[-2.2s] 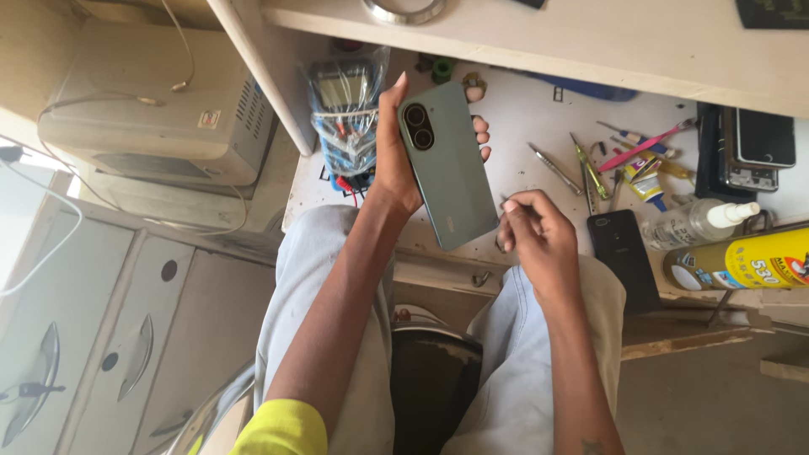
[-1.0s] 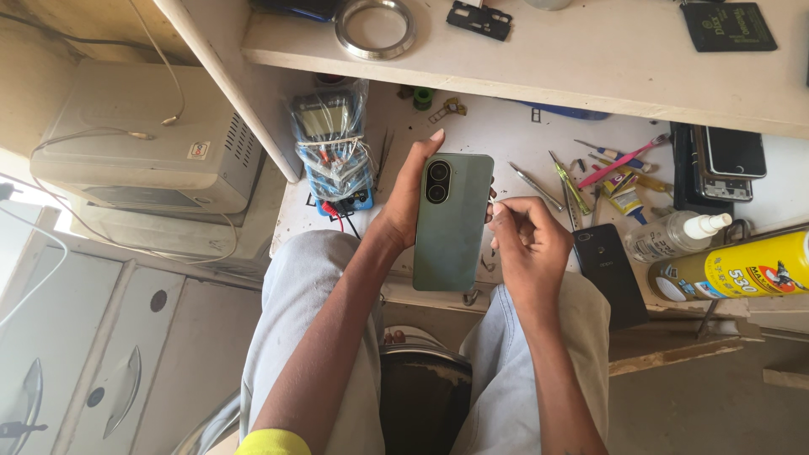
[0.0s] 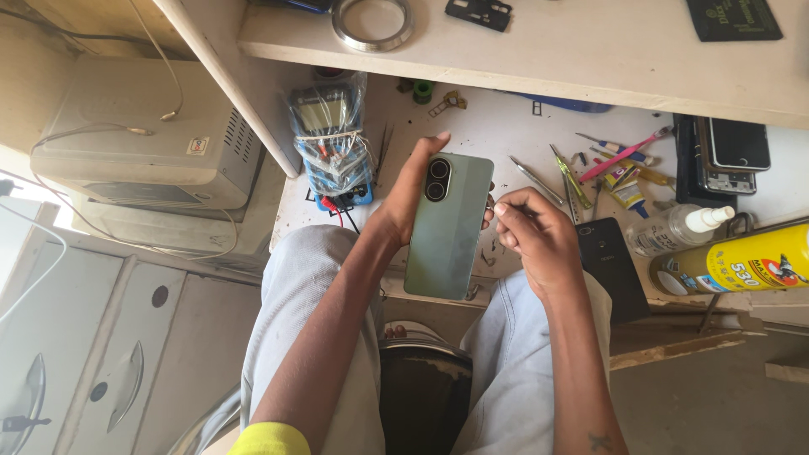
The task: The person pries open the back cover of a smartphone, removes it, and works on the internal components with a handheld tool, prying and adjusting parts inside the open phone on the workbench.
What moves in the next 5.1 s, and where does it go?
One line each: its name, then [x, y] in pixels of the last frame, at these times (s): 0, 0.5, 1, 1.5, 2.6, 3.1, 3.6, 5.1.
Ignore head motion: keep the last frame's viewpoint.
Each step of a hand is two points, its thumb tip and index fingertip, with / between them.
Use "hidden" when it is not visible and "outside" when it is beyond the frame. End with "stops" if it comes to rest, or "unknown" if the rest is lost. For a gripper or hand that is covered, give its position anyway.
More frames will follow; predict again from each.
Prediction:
left hand: [442, 135]/[487, 180] [450, 148]/[478, 190] [435, 144]/[466, 174] [439, 141]/[479, 184] [435, 149]/[479, 182] [437, 150]/[483, 182] [439, 151]/[484, 183] [447, 157]/[445, 174]

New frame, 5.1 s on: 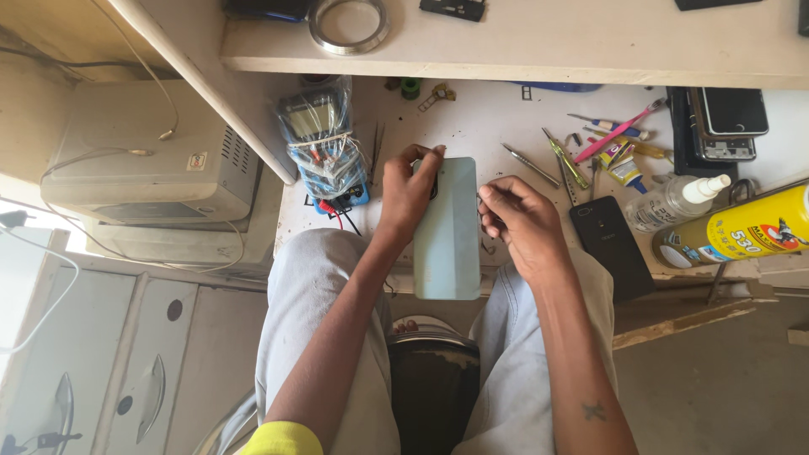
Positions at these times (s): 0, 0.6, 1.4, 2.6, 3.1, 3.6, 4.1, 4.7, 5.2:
green smartphone: [447, 229] [441, 220] [421, 195] [419, 198] [425, 193] [425, 185] [421, 187] [418, 191] [413, 202]
small thin metal pry blade: [478, 191] [467, 190] [461, 235] [458, 247] [462, 247] [472, 226] [468, 225] hidden hidden
left hand: [441, 149]/[441, 166] [465, 167]/[413, 150] [428, 133]/[375, 130] [420, 135]/[376, 130] [426, 129]/[410, 129] [420, 122]/[380, 128] [421, 125]/[376, 132] [406, 135]/[377, 151] [386, 144]/[368, 164]
right hand: [487, 192]/[483, 197] [475, 191]/[471, 197] [465, 238]/[472, 250] [462, 250]/[469, 262] [472, 249]/[474, 257] [477, 230]/[479, 236] [479, 223]/[472, 228] [468, 225]/[460, 220] [459, 213]/[456, 212]

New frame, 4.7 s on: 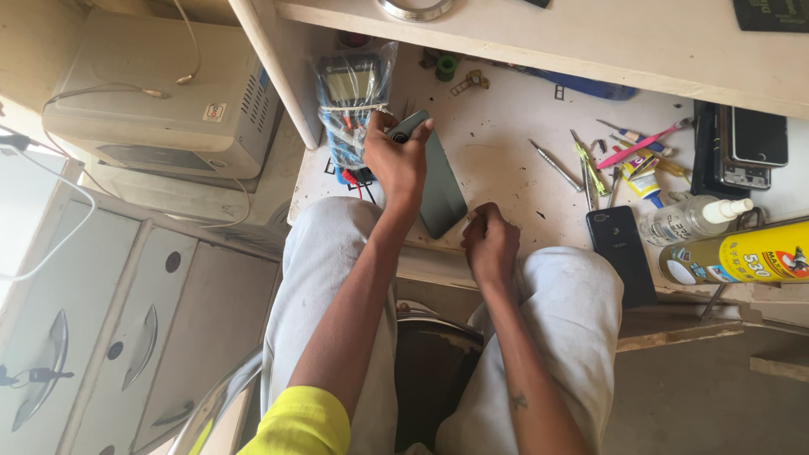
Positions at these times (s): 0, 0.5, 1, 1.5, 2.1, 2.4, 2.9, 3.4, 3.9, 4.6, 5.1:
green smartphone: [435, 177] [430, 187] [428, 189] [429, 189] [426, 192] [429, 173] [436, 171] [456, 177] [466, 183] [517, 170] [513, 174]
left hand: [432, 119]/[400, 130] [412, 124]/[390, 142] [406, 125]/[387, 141] [405, 123]/[387, 141] [401, 122]/[381, 133] [392, 108]/[379, 113] [388, 109]/[378, 110] [427, 113]/[418, 124] [455, 138]/[450, 132] [487, 174]/[503, 155] [489, 183]/[492, 168]
right hand: [478, 218]/[470, 212] [471, 205]/[467, 203] [457, 215]/[454, 222] [451, 233]/[448, 240] [450, 241]/[446, 245] [473, 231]/[470, 236] [483, 223]/[480, 233] [527, 196]/[514, 189] [508, 179]/[505, 217] [551, 172]/[527, 172] [542, 175]/[520, 177]

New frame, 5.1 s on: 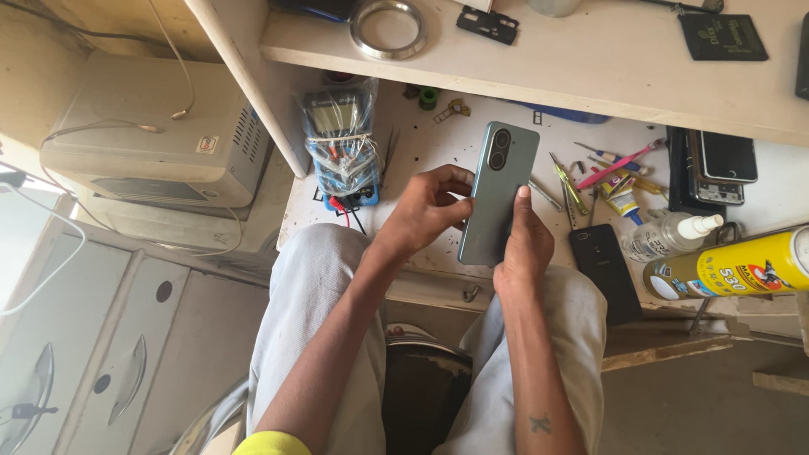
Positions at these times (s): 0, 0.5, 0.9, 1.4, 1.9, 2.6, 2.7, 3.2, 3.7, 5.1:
green smartphone: [498, 195] [503, 196] [485, 206] [445, 227] [423, 288] [451, 305] [451, 308] [454, 317] [476, 337] [435, 327]
left hand: [474, 204]/[476, 190] [488, 211]/[487, 171] [500, 215]/[467, 178] [458, 226]/[436, 190] [385, 254]/[451, 256] [414, 276]/[460, 270] [414, 283]/[465, 274] [422, 296]/[468, 284] [453, 338]/[491, 289] [404, 293]/[467, 300]
right hand: [526, 195]/[505, 197] [517, 179]/[496, 194] [483, 202]/[460, 201] [487, 214]/[478, 212] [496, 198]/[505, 148] [444, 350]/[469, 290] [441, 352]/[468, 293] [442, 365]/[470, 308] [471, 357]/[490, 336] [509, 311]/[511, 304]

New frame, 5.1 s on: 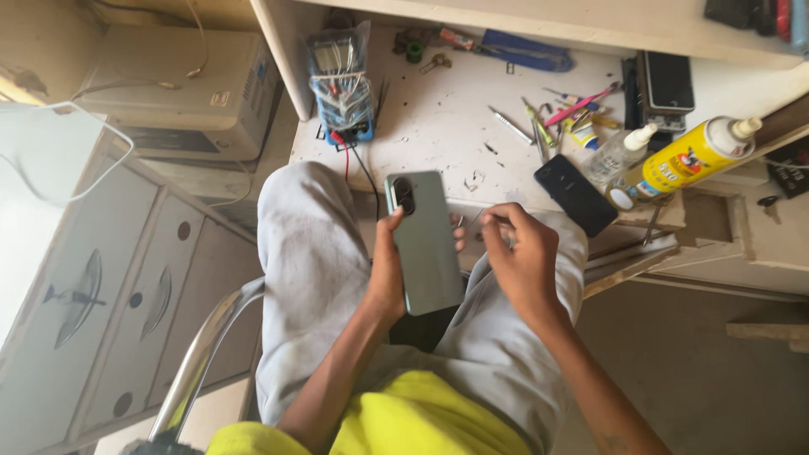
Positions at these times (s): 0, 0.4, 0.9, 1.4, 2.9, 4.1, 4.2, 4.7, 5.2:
green smartphone: [425, 243] [423, 256] [427, 265] [429, 263] [473, 244] [425, 220] [425, 220] [409, 221] [410, 228]
small thin metal pry blade: [490, 148] [490, 148] [487, 148] hidden [462, 240] [452, 246] [452, 247] [447, 265] hidden
left hand: [397, 213]/[452, 221] [391, 216]/[449, 233] [399, 226]/[454, 243] [402, 226]/[448, 232] [449, 238]/[455, 163] [448, 232]/[408, 157] [444, 237]/[407, 157] [408, 220]/[383, 146] [413, 229]/[379, 152]
right hand: [486, 219]/[488, 214] [488, 148]/[494, 140] [476, 148]/[485, 149] [483, 141]/[488, 134] [477, 259]/[489, 253] [461, 265]/[471, 259] [462, 267]/[471, 259] [457, 284]/[459, 272] [458, 307]/[459, 292]

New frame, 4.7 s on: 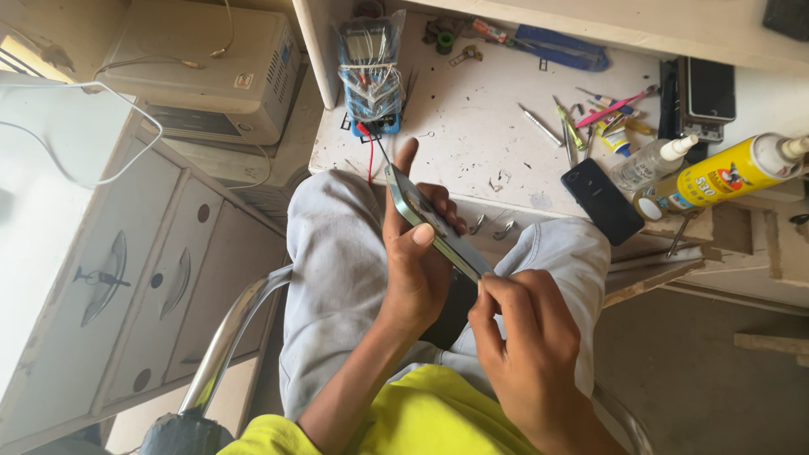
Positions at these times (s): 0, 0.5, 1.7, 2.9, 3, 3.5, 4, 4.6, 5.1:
green smartphone: [436, 225] [437, 233] [451, 242] [445, 243] [443, 242] [436, 243] [454, 246] [457, 241] [453, 234]
left hand: [438, 227]/[412, 145] [443, 237]/[408, 151] [497, 263]/[430, 163] [480, 256]/[435, 185] [482, 256]/[434, 185] [462, 245]/[417, 182] [468, 246]/[430, 201] [505, 284]/[450, 211] [501, 274]/[446, 207]
right hand: [481, 292]/[486, 282] [480, 314]/[483, 301] [506, 303]/[516, 290] [500, 305]/[507, 295] [498, 308]/[504, 301] [499, 325]/[509, 323] [505, 316]/[510, 308] [508, 309]/[517, 307] [507, 296]/[515, 296]

